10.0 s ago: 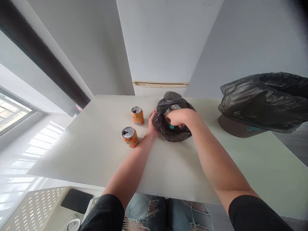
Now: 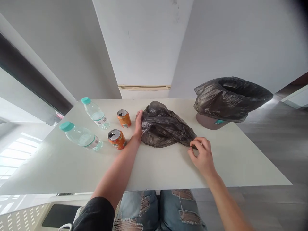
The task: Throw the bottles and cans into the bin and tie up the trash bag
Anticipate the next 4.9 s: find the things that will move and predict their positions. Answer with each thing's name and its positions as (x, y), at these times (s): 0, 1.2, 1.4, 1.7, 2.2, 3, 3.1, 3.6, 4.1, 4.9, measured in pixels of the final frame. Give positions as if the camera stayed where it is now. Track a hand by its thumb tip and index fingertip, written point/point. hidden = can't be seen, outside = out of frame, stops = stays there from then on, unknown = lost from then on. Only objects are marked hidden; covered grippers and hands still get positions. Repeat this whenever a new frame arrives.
black plastic bag: (164, 127) (174, 143) (191, 138) (211, 136) (178, 150) (173, 150) (173, 151) (169, 148) (171, 150) (171, 151)
orange soda can: (117, 139) (117, 139) (117, 139) (117, 139) (117, 139) (117, 139) (117, 139) (117, 139) (117, 139) (113, 143)
left hand: (142, 111)/(144, 112) (156, 123)/(159, 115) (148, 110)/(164, 117) (176, 124)/(179, 122) (143, 125)/(148, 128) (159, 151)/(161, 145) (164, 150)/(164, 141) (166, 148)/(160, 134) (158, 157)/(158, 145) (122, 145)/(106, 140)
right hand: (190, 146)/(189, 145) (179, 113)/(178, 112) (225, 97)/(232, 97) (283, 89)/(282, 83) (233, 129)/(228, 131) (205, 142)/(204, 135) (197, 141)/(192, 135) (183, 140)/(183, 129) (191, 141)/(189, 128) (200, 175)/(196, 171)

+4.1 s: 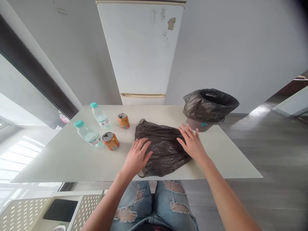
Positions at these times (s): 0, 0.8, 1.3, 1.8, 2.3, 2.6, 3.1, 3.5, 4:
black plastic bag: (162, 148) (162, 148) (162, 148) (161, 148) (166, 157) (168, 152) (171, 149) (170, 150) (169, 150)
orange soda can: (111, 141) (113, 140) (120, 138) stops
left hand: (150, 151)/(151, 142) (121, 142)/(107, 138) (124, 142)/(108, 137) (148, 179)/(152, 166) (137, 178)/(145, 169) (143, 145)/(141, 143) (164, 157)/(164, 140) (167, 160)/(163, 141) (156, 157)/(154, 142)
right hand: (178, 139)/(177, 129) (184, 167)/(181, 164) (195, 161)/(190, 155) (194, 156)/(187, 153) (207, 167)/(201, 165) (199, 151)/(198, 150) (194, 146)/(195, 143) (172, 161)/(171, 142) (183, 159)/(181, 143)

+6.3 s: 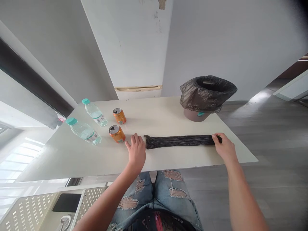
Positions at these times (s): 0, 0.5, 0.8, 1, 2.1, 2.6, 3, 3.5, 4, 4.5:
black plastic bag: (181, 141) (178, 140) (177, 141) (179, 140) (172, 142) (159, 146) (158, 150) stops
left hand: (137, 145)/(140, 141) (174, 153)/(171, 138) (171, 151)/(167, 137) (169, 149)/(165, 134) (159, 148)/(158, 138) (154, 143)/(154, 135) (147, 149)/(155, 138) (157, 153)/(158, 140) (158, 154)/(157, 140) unknown
right hand: (213, 135)/(213, 137) (177, 149)/(176, 135) (181, 146)/(179, 134) (203, 137)/(207, 132) (180, 133)/(183, 128) (169, 145)/(162, 139) (165, 147)/(158, 137) (160, 150)/(155, 138) stops

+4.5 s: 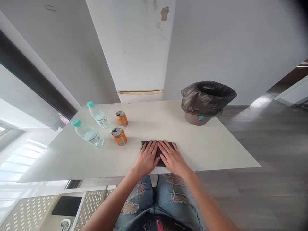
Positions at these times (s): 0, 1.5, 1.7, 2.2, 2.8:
black plastic bag: (158, 152) (159, 162) (158, 157) (160, 154) (156, 154)
right hand: (161, 155)/(157, 143) (175, 173)/(166, 168) (175, 166)/(169, 165) (172, 152)/(171, 153) (161, 160)/(156, 151)

